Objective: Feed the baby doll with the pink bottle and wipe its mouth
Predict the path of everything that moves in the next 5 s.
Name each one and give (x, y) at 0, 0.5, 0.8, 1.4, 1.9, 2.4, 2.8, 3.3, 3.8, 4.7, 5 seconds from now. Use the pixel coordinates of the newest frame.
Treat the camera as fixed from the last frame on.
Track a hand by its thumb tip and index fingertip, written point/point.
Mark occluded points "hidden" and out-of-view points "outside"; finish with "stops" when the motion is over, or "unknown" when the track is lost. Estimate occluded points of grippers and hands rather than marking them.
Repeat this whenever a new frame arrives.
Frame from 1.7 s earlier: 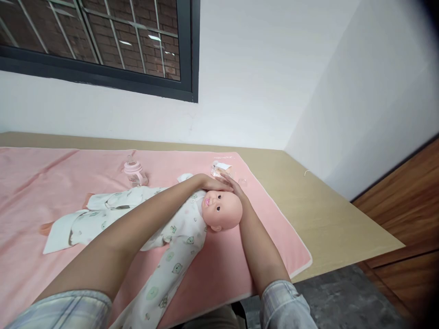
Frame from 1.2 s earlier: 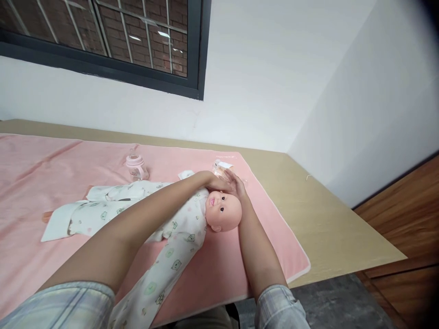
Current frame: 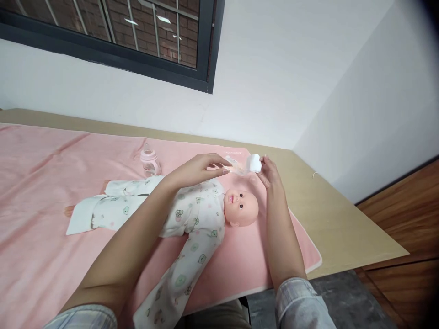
white tissue: (254, 164) (223, 178) (221, 173) (218, 167) (221, 186) (226, 198) (226, 199) (224, 197) (225, 192) (228, 190) (228, 190)
left hand: (230, 171)/(233, 167) (225, 191)/(228, 181) (223, 186)/(218, 185) (228, 168)/(225, 167) (226, 188)/(218, 188) (229, 202)/(219, 196) (227, 202)/(221, 196) (224, 200)/(218, 192) (224, 194)/(218, 190) (226, 190)/(219, 189) (228, 190)/(220, 191)
right hand: (265, 154)/(263, 160) (234, 176)/(236, 170) (234, 168)/(234, 166) (227, 171)/(220, 169) (244, 162)/(240, 164) (231, 179)/(231, 180) stops

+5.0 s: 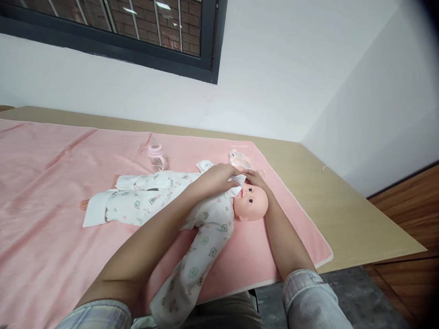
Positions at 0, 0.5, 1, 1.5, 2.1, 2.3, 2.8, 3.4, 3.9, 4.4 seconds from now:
left hand: (237, 184)/(229, 185) (239, 187)/(234, 189) (238, 185)/(236, 189) (238, 186)/(230, 186) (234, 194)/(229, 188) (235, 195)/(230, 188) (233, 192)/(227, 187) (233, 186)/(228, 184) (233, 184)/(230, 186) (236, 184)/(238, 187)

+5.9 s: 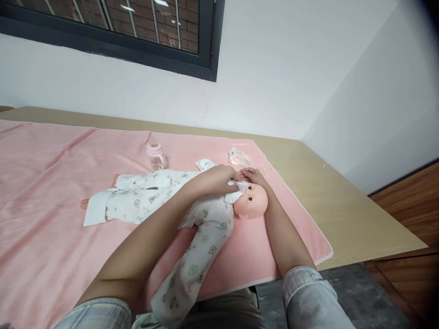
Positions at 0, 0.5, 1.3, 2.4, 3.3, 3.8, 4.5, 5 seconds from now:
white tissue: (237, 190) (236, 192) (234, 189) (236, 183) (238, 184) (239, 187) (236, 175) (221, 158)
left hand: (234, 189)/(230, 191) (233, 193)/(228, 186) (231, 191)/(228, 189) (234, 185)/(228, 184) (237, 183)/(233, 187) (239, 186)/(233, 188) (234, 177)/(234, 179) (219, 159)/(222, 159)
right hand: (240, 171)/(241, 172) (240, 171)/(241, 172) (240, 171)/(240, 172) (240, 171)/(241, 172) (240, 172)/(241, 172) (240, 172)/(241, 172) (247, 163)/(247, 165) (233, 166)/(228, 166)

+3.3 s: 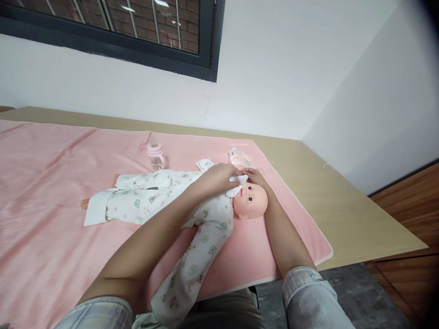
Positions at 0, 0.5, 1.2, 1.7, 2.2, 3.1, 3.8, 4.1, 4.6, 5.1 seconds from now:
white tissue: (238, 185) (239, 187) (236, 175) (222, 159) (245, 153) (241, 156) stops
pink baby bottle: (157, 156) (157, 156) (157, 156) (157, 156) (157, 156) (157, 156) (157, 156) (157, 155) (161, 134) (214, 142)
clear bottle cap: hidden hidden hidden hidden hidden (262, 165) (260, 171) (260, 171) (261, 172) (275, 144)
left hand: (237, 183)/(234, 187) (239, 186)/(233, 188) (234, 177)/(234, 179) (219, 159)/(222, 160) (155, 132)/(157, 132) (154, 143)/(142, 131) (159, 163)/(154, 145) (160, 161)/(153, 145) (168, 139)/(158, 122) (216, 151)/(217, 128)
right hand: (240, 172)/(241, 172) (240, 172)/(241, 172) (248, 163)/(247, 166) (233, 166)/(228, 166) (253, 157)/(249, 150) (263, 161)/(261, 156) (257, 174)/(267, 164) (258, 175)/(268, 165) (259, 174)/(270, 165) (270, 145)/(284, 137)

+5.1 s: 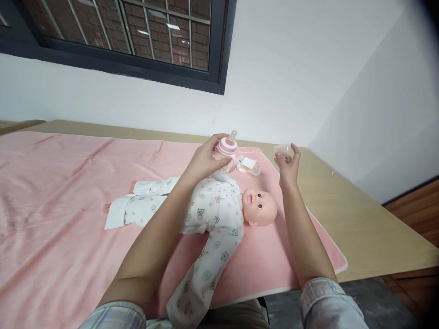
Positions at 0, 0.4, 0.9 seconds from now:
pink baby bottle: (226, 151) (242, 160) (246, 158)
clear bottle cap: (283, 152) (260, 149) (263, 148)
left hand: (228, 160)/(228, 138) (245, 171)/(245, 144) (248, 169)/(245, 143)
right hand: (278, 153)/(292, 145) (252, 163)/(264, 134) (251, 162)/(271, 132)

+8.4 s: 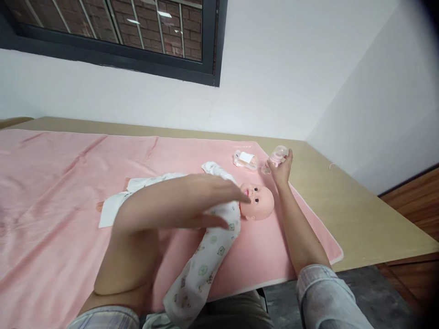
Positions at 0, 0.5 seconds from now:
pink baby bottle: (274, 161) (257, 153)
clear bottle cap: (281, 153) (278, 132)
left hand: (227, 223)/(249, 204) (242, 171)/(247, 147)
right hand: (268, 162)/(290, 149) (259, 149)/(291, 121)

